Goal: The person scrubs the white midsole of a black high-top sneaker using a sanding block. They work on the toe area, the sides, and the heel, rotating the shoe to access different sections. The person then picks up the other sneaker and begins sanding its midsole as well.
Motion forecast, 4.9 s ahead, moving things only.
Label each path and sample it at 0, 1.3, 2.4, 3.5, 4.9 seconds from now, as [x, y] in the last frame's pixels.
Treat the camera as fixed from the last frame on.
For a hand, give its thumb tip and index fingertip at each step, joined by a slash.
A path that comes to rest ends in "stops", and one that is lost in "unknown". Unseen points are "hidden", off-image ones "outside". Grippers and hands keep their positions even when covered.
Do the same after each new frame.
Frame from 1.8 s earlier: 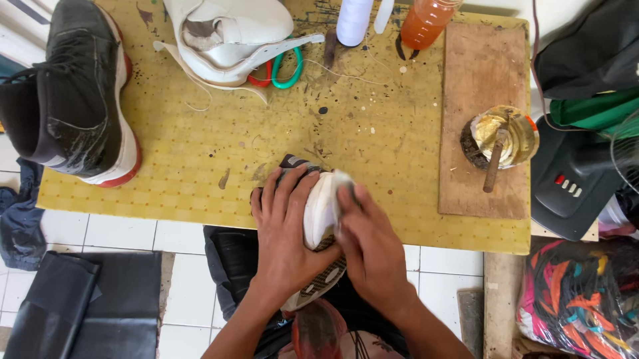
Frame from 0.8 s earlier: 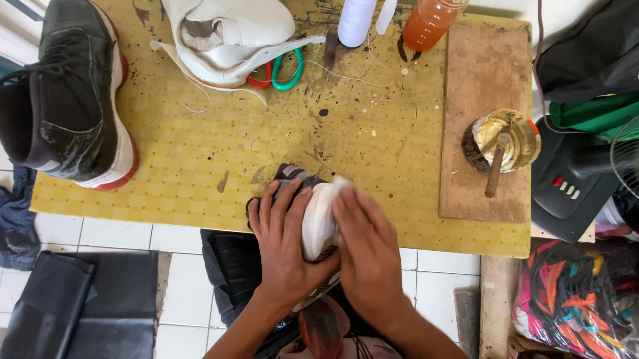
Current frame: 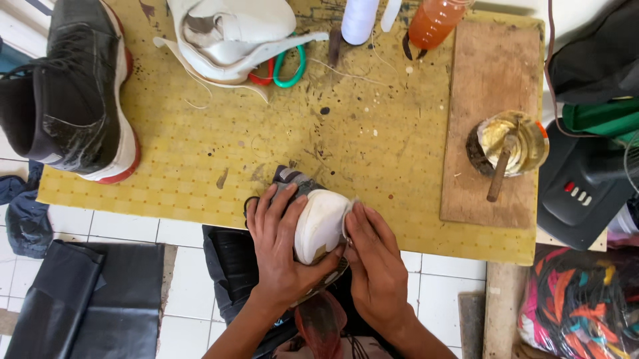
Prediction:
black sneaker with exposed white midsole and peeled red outsole: [316, 235] [316, 240] [312, 237] [318, 241] [318, 253]
folded maroon sandpaper with pale backing: [348, 219] [336, 205] [338, 215] [359, 206] [344, 201]
left hand: [342, 248]/[306, 206] [336, 251]/[319, 218] [334, 246]/[319, 218] [337, 248]/[315, 215] [306, 182]/[328, 181]
right hand: [354, 253]/[351, 222] [346, 241]/[332, 218] [342, 260]/[323, 242] [347, 253]/[348, 223] [341, 235]/[335, 207]

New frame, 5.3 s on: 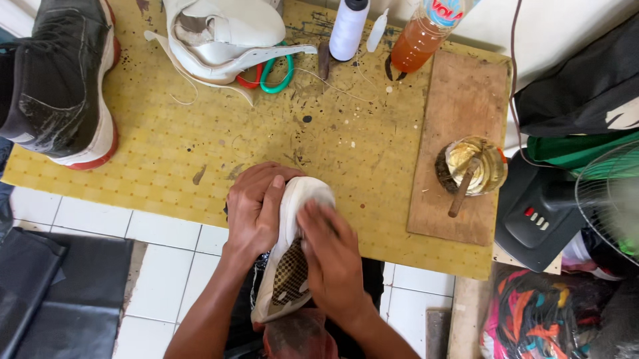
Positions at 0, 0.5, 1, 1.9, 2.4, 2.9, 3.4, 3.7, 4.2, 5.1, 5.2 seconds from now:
folded maroon sandpaper with pale backing: [312, 211] [316, 200] [327, 226] [318, 223] [316, 180] [310, 188] [316, 196] [318, 190] [315, 198] [329, 199] [324, 189]
right hand: [309, 245]/[303, 218] [312, 233]/[307, 204] [318, 261]/[319, 231] [307, 261]/[308, 234] [305, 214]/[306, 186] [284, 219]/[307, 175] [286, 248]/[303, 220] [298, 228]/[306, 180] [295, 249]/[304, 198] [308, 239]/[324, 188] [309, 217]/[318, 168]

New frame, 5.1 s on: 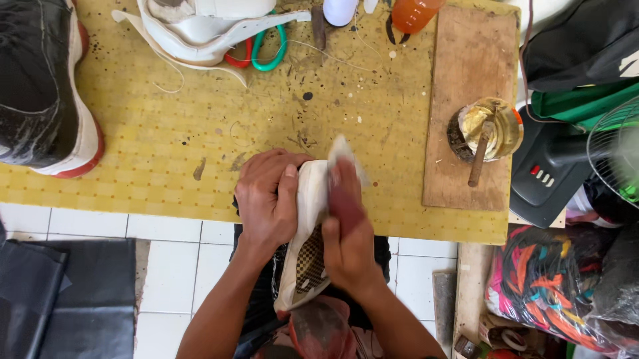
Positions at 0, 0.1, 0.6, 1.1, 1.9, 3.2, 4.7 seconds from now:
folded maroon sandpaper with pale backing: [344, 183] [340, 174] [342, 184] [335, 185] [328, 185] [331, 252] [323, 201]
right hand: [328, 228]/[337, 172] [327, 206]/[329, 151] [324, 229]/[332, 175] [319, 233]/[322, 183] [312, 235]/[309, 192] [330, 295]/[321, 268] [313, 240]/[306, 208]

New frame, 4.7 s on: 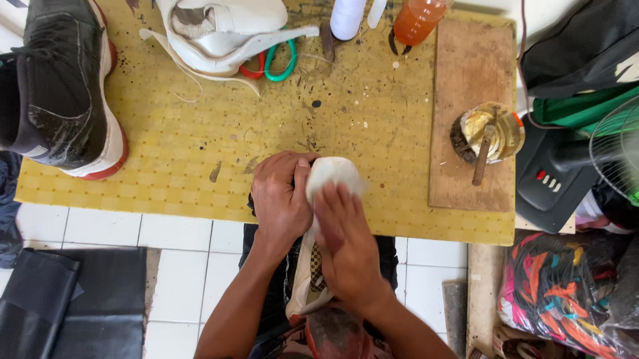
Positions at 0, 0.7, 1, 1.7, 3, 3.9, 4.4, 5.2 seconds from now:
black sneaker with exposed white midsole and peeled red outsole: [312, 241] [311, 241] [325, 235] [324, 238] [316, 205] [293, 211] stops
folded maroon sandpaper with pale backing: [333, 199] [331, 223] [363, 161] [371, 206] [334, 240] [336, 210] [342, 210] [346, 200]
left hand: [302, 165]/[319, 164] [301, 166]/[319, 168] [302, 166]/[321, 166] [303, 165]/[324, 166] [287, 118]/[314, 131] [260, 144]/[281, 150] [264, 146]/[277, 153] [262, 148]/[275, 152]
right hand: [324, 237]/[318, 205] [317, 250]/[318, 212] [360, 174]/[357, 187] [380, 214]/[356, 231] [331, 250]/[328, 237] [321, 227]/[322, 212] [326, 229]/[331, 210] [332, 220]/[337, 197]

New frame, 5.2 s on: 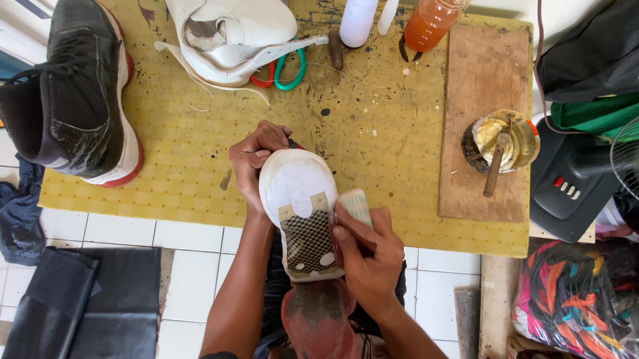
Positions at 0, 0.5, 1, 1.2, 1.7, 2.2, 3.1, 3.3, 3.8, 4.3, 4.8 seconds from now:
black sneaker with exposed white midsole and peeled red outsole: [304, 221] [306, 220] [310, 221] [309, 221] [307, 222] [311, 221] [312, 219] [316, 219] [311, 222] [295, 215] [301, 211]
folded maroon sandpaper with pale backing: [352, 211] [353, 218] [352, 208] [346, 165] [347, 204] [345, 237] [351, 239] [357, 253] [363, 242] [365, 249] [355, 240]
left hand: [270, 160]/[283, 164] [272, 158]/[291, 162] [277, 159]/[295, 163] [275, 157]/[293, 162] [275, 160]/[290, 163] [283, 158]/[300, 160] [282, 164]/[297, 163] [287, 163]/[302, 165] [280, 166]/[294, 167] [252, 162]/[257, 154] [306, 146]/[300, 143]
right hand: [339, 232]/[344, 209] [339, 235]/[343, 215] [335, 227]/[335, 211] [330, 186]/[331, 167] [328, 221]/[333, 203] [329, 246]/[331, 235] [338, 249]/[338, 236] [345, 259]/[346, 250] [346, 252]/[350, 238] [349, 256]/[353, 247] [342, 259]/[344, 242]

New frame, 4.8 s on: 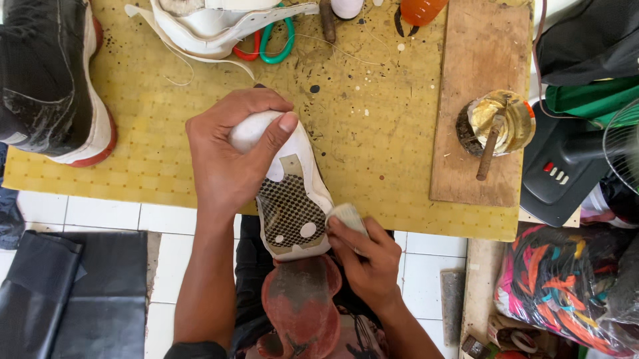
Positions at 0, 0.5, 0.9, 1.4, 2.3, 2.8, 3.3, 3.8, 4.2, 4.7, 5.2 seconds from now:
black sneaker with exposed white midsole and peeled red outsole: [290, 189] [285, 181] [297, 158] [301, 165] [291, 166] [287, 168] [296, 170] [311, 172] [319, 176] [322, 181] [325, 182]
folded maroon sandpaper with pale backing: [346, 221] [355, 209] [344, 246] [343, 254] [348, 231] [340, 227] [344, 206] [359, 214] [352, 207] [358, 190] [358, 174]
left hand: [294, 118]/[289, 115] [248, 92]/[261, 90] [298, 55]/[298, 58] [306, 60]/[306, 69] [269, 61]/[277, 67] [263, 64]/[275, 73] [287, 70]/[290, 76] [311, 83]/[313, 84] [322, 90]/[325, 93] [325, 92]/[338, 106] [307, 91]/[346, 107]
right hand: [333, 240]/[335, 223] [336, 228]/[345, 209] [348, 253]/[330, 238] [361, 250]/[332, 246] [337, 241]/[335, 230] [330, 240]/[325, 224] [334, 224]/[332, 203] [351, 234]/[350, 214] [344, 225]/[343, 205] [350, 209]/[354, 191] [344, 191]/[354, 171]

